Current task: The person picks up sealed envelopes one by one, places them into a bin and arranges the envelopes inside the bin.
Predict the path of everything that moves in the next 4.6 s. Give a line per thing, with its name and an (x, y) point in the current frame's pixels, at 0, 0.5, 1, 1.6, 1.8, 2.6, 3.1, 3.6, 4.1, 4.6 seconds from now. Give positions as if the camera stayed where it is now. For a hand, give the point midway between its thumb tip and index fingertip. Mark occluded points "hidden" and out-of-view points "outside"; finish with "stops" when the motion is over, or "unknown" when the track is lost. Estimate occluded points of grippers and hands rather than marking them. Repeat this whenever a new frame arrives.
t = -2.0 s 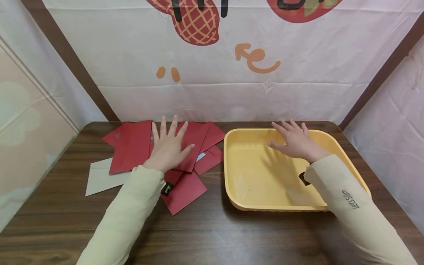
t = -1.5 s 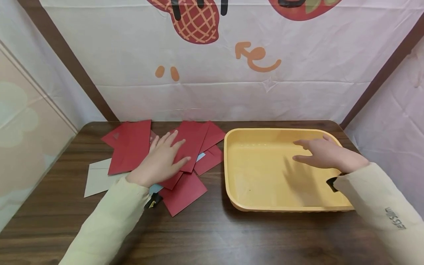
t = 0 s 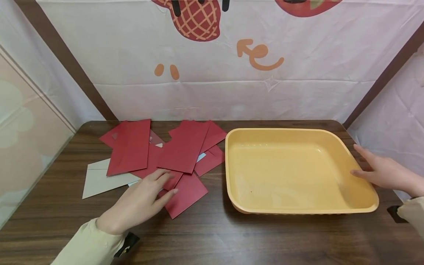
red envelope: (184, 146) (184, 146) (184, 146) (184, 146) (184, 146) (184, 146) (185, 148) (183, 153) (181, 160) (182, 161)
left hand: (167, 187) (168, 190) (166, 190) (164, 185) (165, 176) (170, 155) (172, 159) (173, 167) (176, 179) (171, 165)

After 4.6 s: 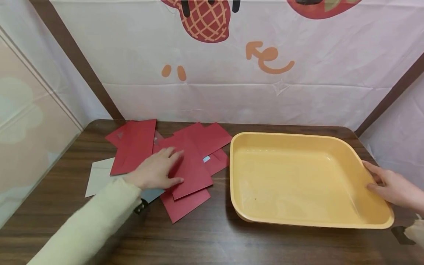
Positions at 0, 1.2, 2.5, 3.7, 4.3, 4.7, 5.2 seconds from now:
red envelope: (185, 165) (187, 171) (189, 175) stops
left hand: (174, 167) (179, 179) (165, 167) (163, 174) (152, 180) (150, 175) (151, 174)

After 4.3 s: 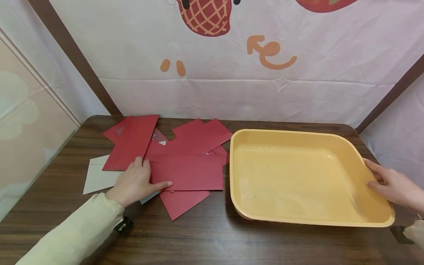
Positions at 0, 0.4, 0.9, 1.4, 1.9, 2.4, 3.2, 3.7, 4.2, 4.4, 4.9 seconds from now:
red envelope: (186, 172) (186, 172) (186, 173) (186, 172) (186, 170) (187, 167) (177, 149) (183, 142) (207, 148) (218, 151) (241, 154)
left hand: (151, 178) (149, 173) (150, 172) (150, 171) (148, 161) (146, 153) (131, 138) (134, 135) (159, 141) (171, 143) (198, 145)

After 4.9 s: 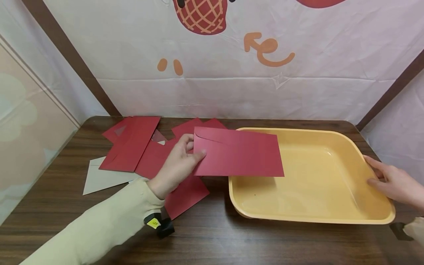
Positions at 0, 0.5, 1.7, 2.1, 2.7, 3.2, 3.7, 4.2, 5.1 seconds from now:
red envelope: (238, 153) (260, 160) (278, 171) (282, 174) stops
left hand: (195, 145) (219, 144) (239, 156) (241, 164) (242, 176) (242, 173) (237, 159) (206, 157) (173, 167)

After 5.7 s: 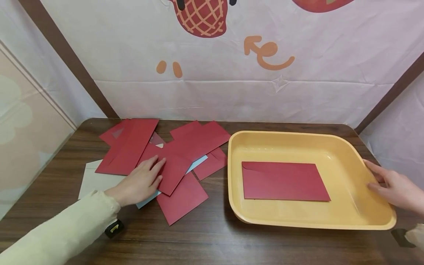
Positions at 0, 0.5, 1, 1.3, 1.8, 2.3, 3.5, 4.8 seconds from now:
red envelope: (161, 165) (161, 165) (171, 172) (178, 175) (184, 176) stops
left hand: (156, 169) (153, 170) (167, 176) (177, 180) (176, 178) (159, 176) (151, 172) (140, 162)

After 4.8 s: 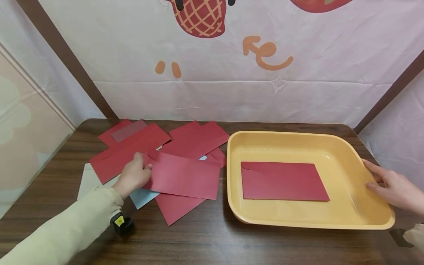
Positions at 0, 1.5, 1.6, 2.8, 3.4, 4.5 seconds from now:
red envelope: (181, 175) (178, 157) (182, 157) (223, 157) (254, 156) (286, 170)
left hand: (139, 162) (130, 151) unknown

